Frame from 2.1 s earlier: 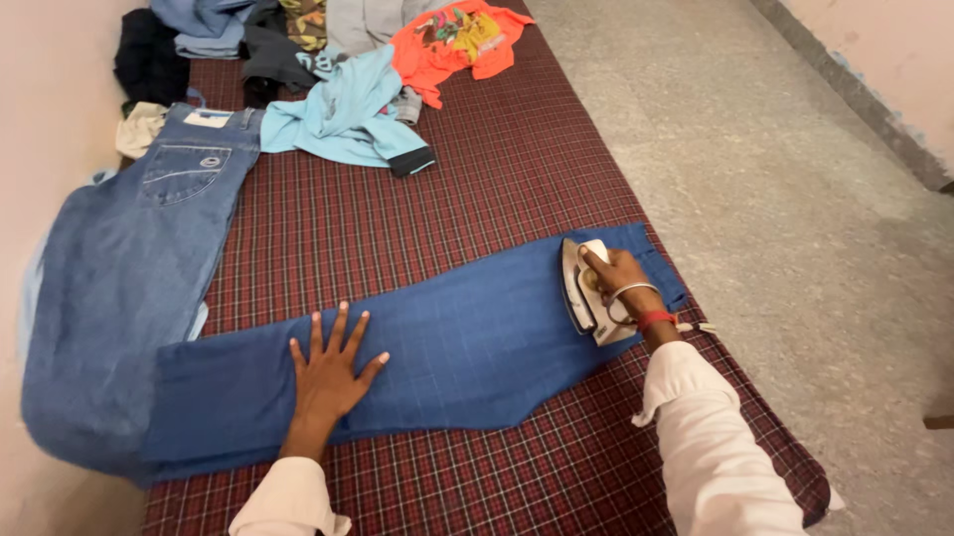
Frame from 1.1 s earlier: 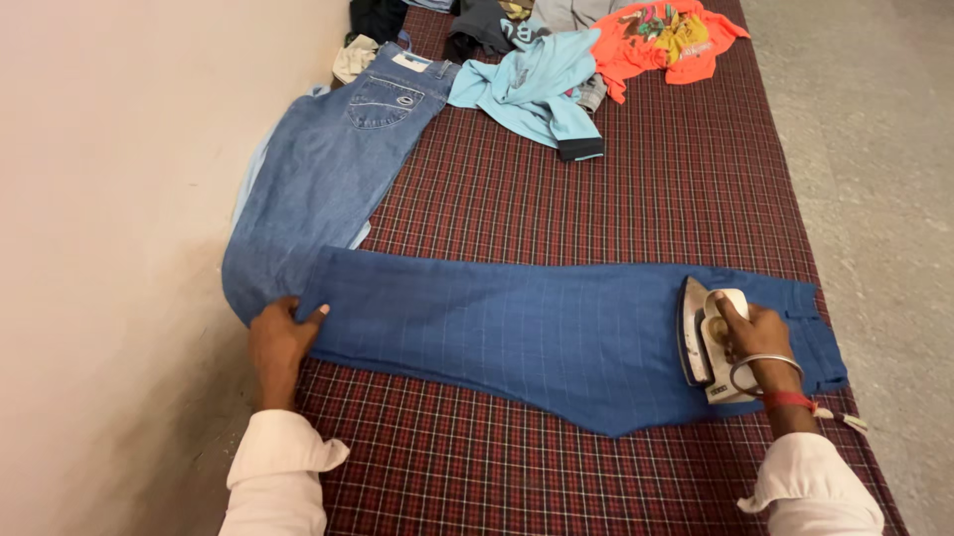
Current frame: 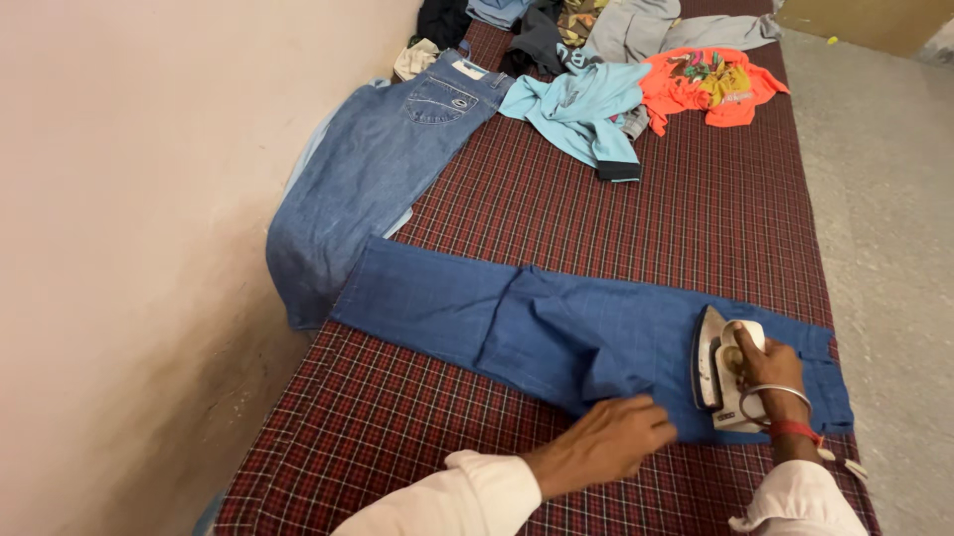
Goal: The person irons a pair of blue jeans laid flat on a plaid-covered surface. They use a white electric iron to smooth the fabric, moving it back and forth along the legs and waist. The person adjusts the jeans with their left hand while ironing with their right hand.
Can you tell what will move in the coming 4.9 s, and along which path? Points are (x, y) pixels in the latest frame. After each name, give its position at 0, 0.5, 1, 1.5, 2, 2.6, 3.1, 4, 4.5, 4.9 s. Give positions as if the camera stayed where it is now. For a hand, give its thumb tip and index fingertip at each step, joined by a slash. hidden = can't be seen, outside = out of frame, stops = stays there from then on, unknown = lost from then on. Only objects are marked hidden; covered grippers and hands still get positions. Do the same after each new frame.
left hand: (641, 449)/(657, 440) (447, 260)/(442, 233) (410, 234)/(403, 229) (351, 258)/(340, 266) (576, 391)/(564, 335) (464, 257)/(476, 240) (379, 270)/(344, 257) (485, 309)/(473, 257) (470, 294)/(456, 248) (573, 360)/(566, 309)

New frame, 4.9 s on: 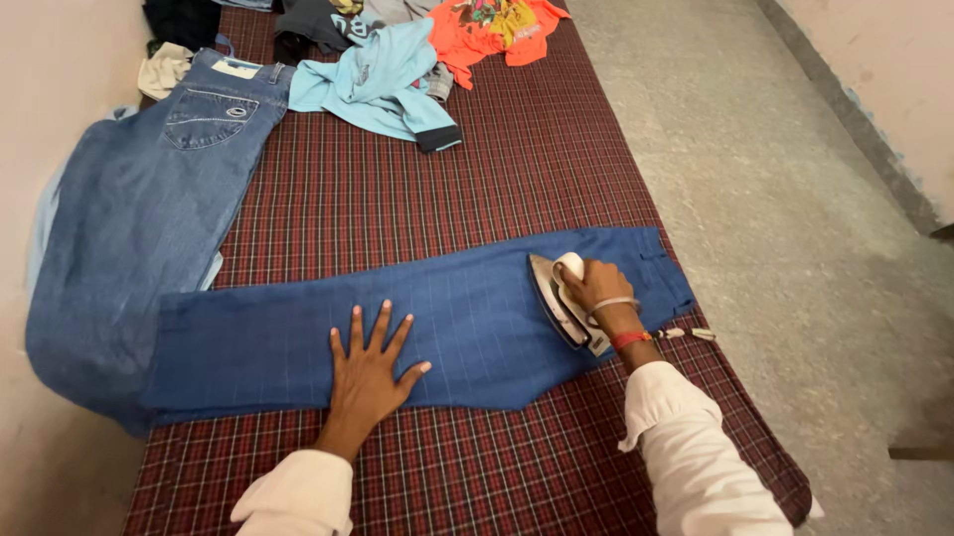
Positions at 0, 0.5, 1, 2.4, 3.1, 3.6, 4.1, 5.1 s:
white electric iron: (568, 302) (565, 293) (578, 329) (573, 358) (548, 352) (568, 339) (541, 306) (547, 283)
left hand: (432, 365)/(410, 315) (428, 369)/(407, 321) (430, 369)/(409, 321) (317, 341)/(285, 300) (316, 338)/(284, 299) (461, 376)/(453, 334) (456, 376)/(450, 334) (526, 428)/(526, 387)
right hand: (557, 269)/(582, 277) (552, 260)/(577, 269) (572, 310)/(586, 304) (574, 343)/(589, 338) (551, 337)/(563, 333) (570, 320)/(571, 305) (538, 284)/(536, 250) (555, 274)/(559, 235)

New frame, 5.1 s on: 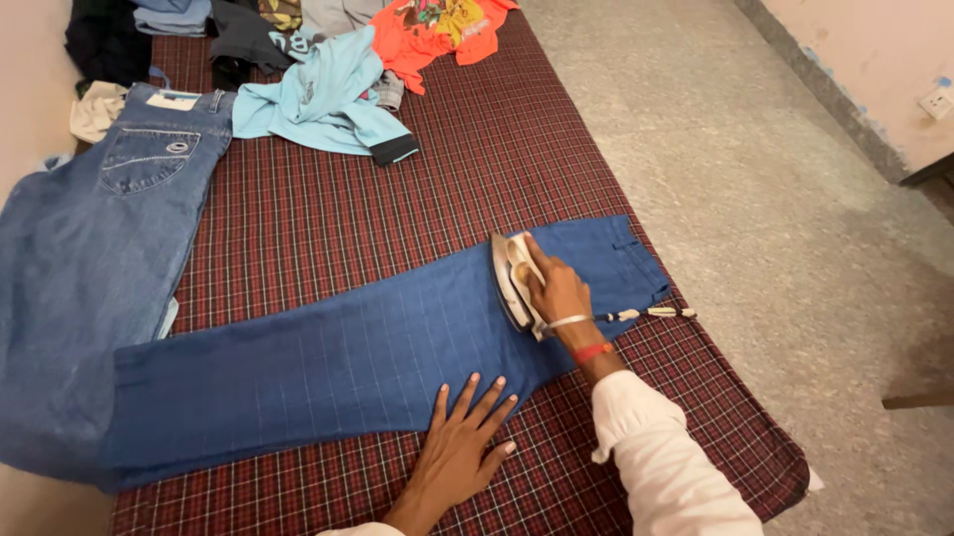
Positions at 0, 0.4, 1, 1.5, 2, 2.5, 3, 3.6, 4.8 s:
white electric iron: (522, 284) (536, 282) (532, 306) (515, 266) (511, 310) (495, 271) (512, 326) (477, 280) (462, 299)
left hand: (516, 440)/(513, 396) (515, 440)/(512, 395) (518, 439)/(516, 394) (515, 438)/(514, 392) (517, 442)/(514, 396) (513, 435)/(510, 385) (386, 378)/(363, 338) (344, 379)/(315, 346) (354, 382)/(306, 346)
right hand: (529, 274)/(527, 234) (545, 275)/(548, 234) (540, 297)/(538, 252) (518, 253)/(520, 211) (512, 296)/(511, 254) (495, 254)/(496, 217) (508, 297)/(507, 264) (470, 246)/(471, 222) (452, 267)/(453, 240)

